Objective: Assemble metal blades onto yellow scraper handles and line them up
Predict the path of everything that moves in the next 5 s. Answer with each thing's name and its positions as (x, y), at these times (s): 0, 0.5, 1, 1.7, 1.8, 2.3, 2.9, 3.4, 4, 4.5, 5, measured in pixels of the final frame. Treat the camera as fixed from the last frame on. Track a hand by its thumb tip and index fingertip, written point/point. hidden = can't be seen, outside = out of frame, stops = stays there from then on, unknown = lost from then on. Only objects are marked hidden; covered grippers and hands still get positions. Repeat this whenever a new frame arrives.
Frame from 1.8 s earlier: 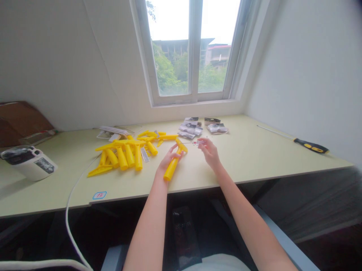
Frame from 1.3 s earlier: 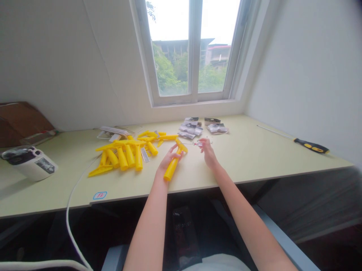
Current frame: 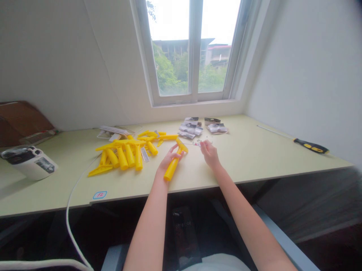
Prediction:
small clear and red screwdriver: (196, 144) (195, 145) (196, 145) (196, 145) (196, 145) (197, 144) (197, 144) (197, 144) (198, 143) (208, 139) (210, 140)
left hand: (180, 156)/(178, 143) (180, 156)/(178, 143) (180, 156)/(177, 143) (180, 156)/(178, 143) (180, 156)/(178, 143) (181, 157)/(179, 144) (181, 157)/(179, 144) (181, 157)/(180, 144) (181, 157)/(178, 144) (177, 154)/(173, 143) (175, 152)/(171, 141)
right hand: (201, 143)/(202, 148) (201, 144)/(202, 148) (199, 145)/(201, 147) (199, 145)/(201, 145) (200, 144)/(202, 146) (201, 144)/(201, 142) (201, 143)/(203, 146) (201, 144)/(201, 144) (201, 143)/(201, 143) (211, 141)/(209, 138) (213, 142)/(212, 139)

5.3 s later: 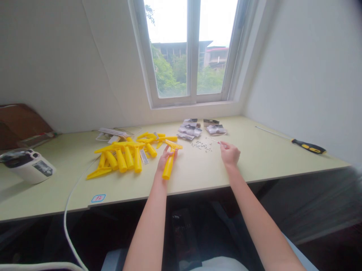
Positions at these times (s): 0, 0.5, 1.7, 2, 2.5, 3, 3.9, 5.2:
yellow scraper with fitted blade: (170, 160) (170, 161) (172, 162) (169, 161) (166, 156) (166, 152) (191, 157) (186, 151)
black and white cardboard blade sleeve: (186, 136) (186, 136) (186, 128) (186, 132) (187, 149) (184, 155) (183, 150) (170, 147)
left hand: (173, 154)/(169, 143) (172, 154)/(174, 147) (172, 153)/(172, 146) (168, 151)/(171, 145) (160, 148)/(163, 142) (160, 147)/(164, 142) unknown
right hand: (223, 145)/(221, 142) (220, 149)/(220, 147) (193, 132)/(190, 130) (199, 132)/(195, 129) (197, 150)/(195, 149) (195, 154)/(193, 157) (193, 148)/(187, 145) (195, 154)/(193, 150)

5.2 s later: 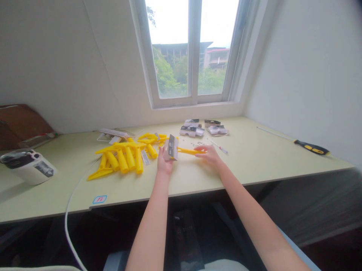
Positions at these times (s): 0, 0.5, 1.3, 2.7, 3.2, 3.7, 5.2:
yellow scraper with fitted blade: (188, 152) (189, 152) (207, 150) (263, 154) (273, 143) (275, 141) (279, 142)
black and white cardboard blade sleeve: (173, 148) (176, 151) (186, 144) (245, 145) (260, 134) (263, 134) (265, 133)
yellow scraper handle: (139, 159) (139, 159) (139, 159) (139, 159) (139, 159) (139, 159) (198, 157)
left hand: (163, 146)/(168, 143) (174, 154)/(170, 145) (180, 153)/(179, 148) (178, 155)/(180, 150) (178, 155)/(179, 150) (174, 158)/(178, 155) (177, 153)/(180, 149)
right hand: (197, 155)/(195, 150) (200, 153)/(197, 151) (191, 145)/(193, 149) (281, 167)/(271, 163) (279, 151)/(276, 151) (276, 148)/(276, 146) (197, 150)/(193, 147)

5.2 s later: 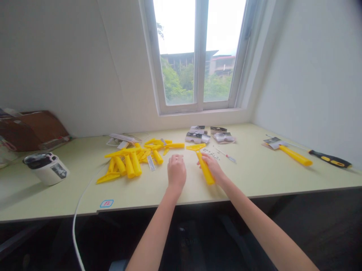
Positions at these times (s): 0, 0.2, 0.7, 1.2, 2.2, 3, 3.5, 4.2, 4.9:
yellow scraper handle: (204, 165) (206, 168) (204, 170) (201, 173) (193, 180) stops
metal scraper blade: (151, 163) (153, 160) (157, 151) (186, 148) (195, 150) (194, 153) (195, 152) (193, 155) (206, 142)
left hand: (183, 161)/(185, 156) (156, 164)/(156, 158) (156, 159)/(156, 153) (188, 155)/(188, 155) (192, 158)/(193, 161) (186, 156)/(188, 157) (190, 159)/(192, 156) (189, 158)/(191, 156) (191, 158)/(179, 150)
right hand: (203, 157)/(198, 155) (206, 160)/(201, 157) (203, 162)/(198, 160) (200, 165)/(194, 161) (197, 149)/(201, 152) (196, 152)/(197, 153) (195, 153)/(195, 152) (198, 150)/(196, 150) (205, 146)/(204, 147)

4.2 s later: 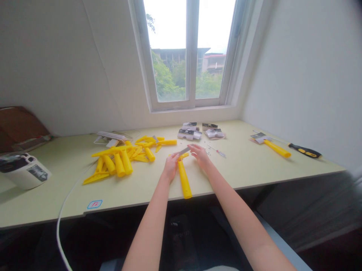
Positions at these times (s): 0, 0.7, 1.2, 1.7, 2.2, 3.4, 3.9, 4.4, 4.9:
yellow scraper handle: (183, 175) (183, 177) (181, 178) (181, 175) (178, 176) stops
metal scraper blade: (184, 151) (197, 138) (186, 142) (180, 153) (179, 154) stops
left hand: (181, 154)/(182, 152) (182, 154)/(171, 146) (182, 153)/(179, 152) (178, 152)/(179, 152) (177, 153)/(177, 153) (176, 153)/(175, 153) stops
right hand: (189, 146)/(187, 146) (196, 142)/(196, 143) (189, 148)/(186, 147) (182, 154)/(179, 151) (182, 155)/(179, 152) (183, 153)/(187, 157) stops

